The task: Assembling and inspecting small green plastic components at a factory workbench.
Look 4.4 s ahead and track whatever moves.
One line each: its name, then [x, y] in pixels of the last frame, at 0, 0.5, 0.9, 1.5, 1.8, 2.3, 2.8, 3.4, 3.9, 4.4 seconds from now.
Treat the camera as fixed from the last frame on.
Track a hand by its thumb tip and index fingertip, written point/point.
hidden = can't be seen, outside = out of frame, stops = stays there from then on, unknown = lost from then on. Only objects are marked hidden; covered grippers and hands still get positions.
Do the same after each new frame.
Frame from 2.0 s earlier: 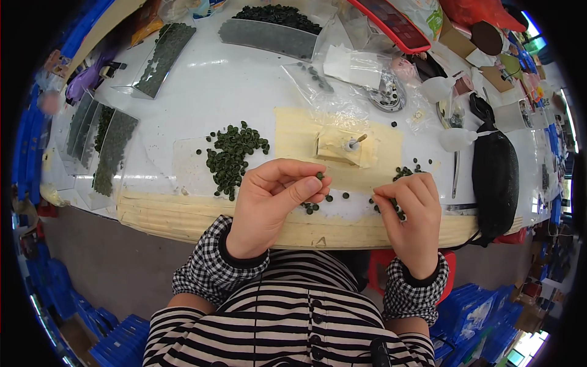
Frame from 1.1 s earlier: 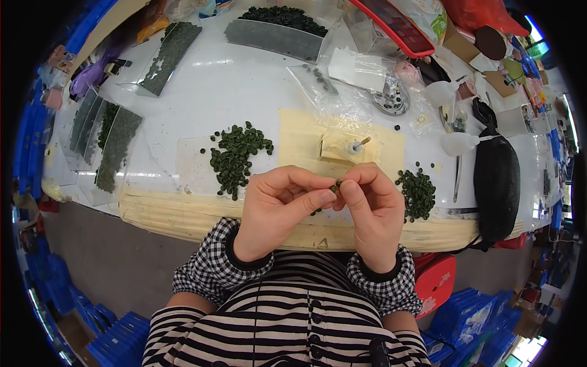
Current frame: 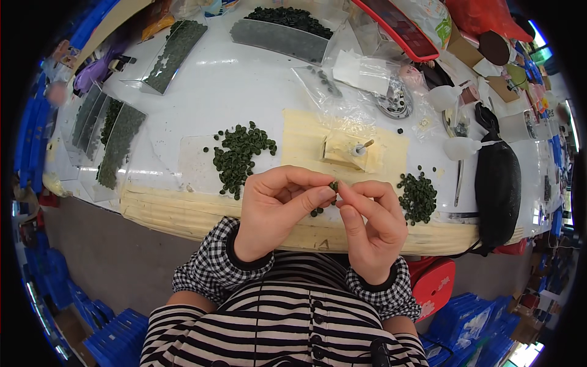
small green plastic disc: [334, 186] [337, 190] [338, 195] stops
left hand: [323, 194]/[329, 179] [324, 201]/[332, 184] [327, 203]/[335, 188] [326, 206]/[334, 192] [327, 205]/[335, 192] [328, 207]/[335, 191] [327, 206]/[335, 192] [325, 205]/[331, 194] [327, 204]/[334, 188] [325, 204]/[334, 188]
right hand: [339, 208]/[341, 185] [338, 213]/[342, 189] [336, 218]/[340, 194] stops

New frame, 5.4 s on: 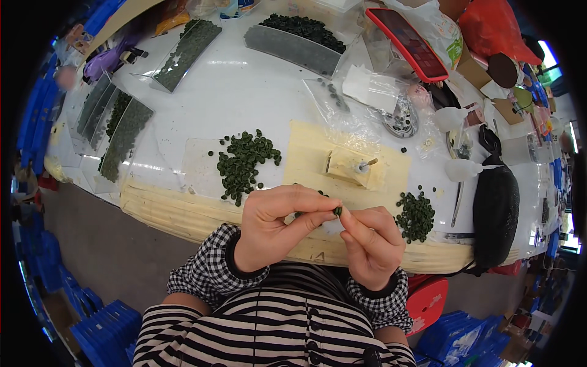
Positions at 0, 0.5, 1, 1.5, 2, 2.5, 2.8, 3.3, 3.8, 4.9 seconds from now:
small green plastic disc: [338, 211] [338, 214] [338, 215] [338, 216] [326, 208] hidden hidden hidden hidden hidden
pile of green plastic pieces: [245, 162] [245, 162] [245, 162] [245, 162] [245, 162] [245, 162] [250, 151] [228, 158] [224, 165] [219, 165]

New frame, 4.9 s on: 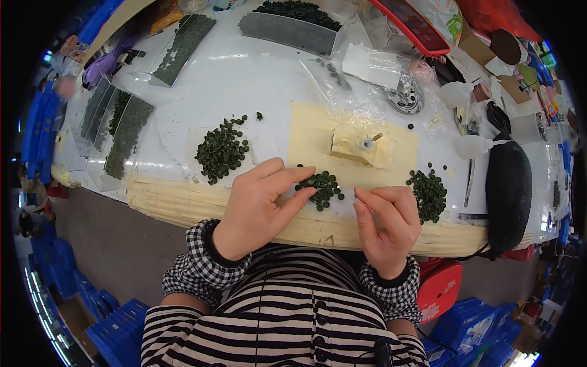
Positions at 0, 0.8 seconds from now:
left hand: [307, 193]/[311, 170] [312, 191]/[312, 182]

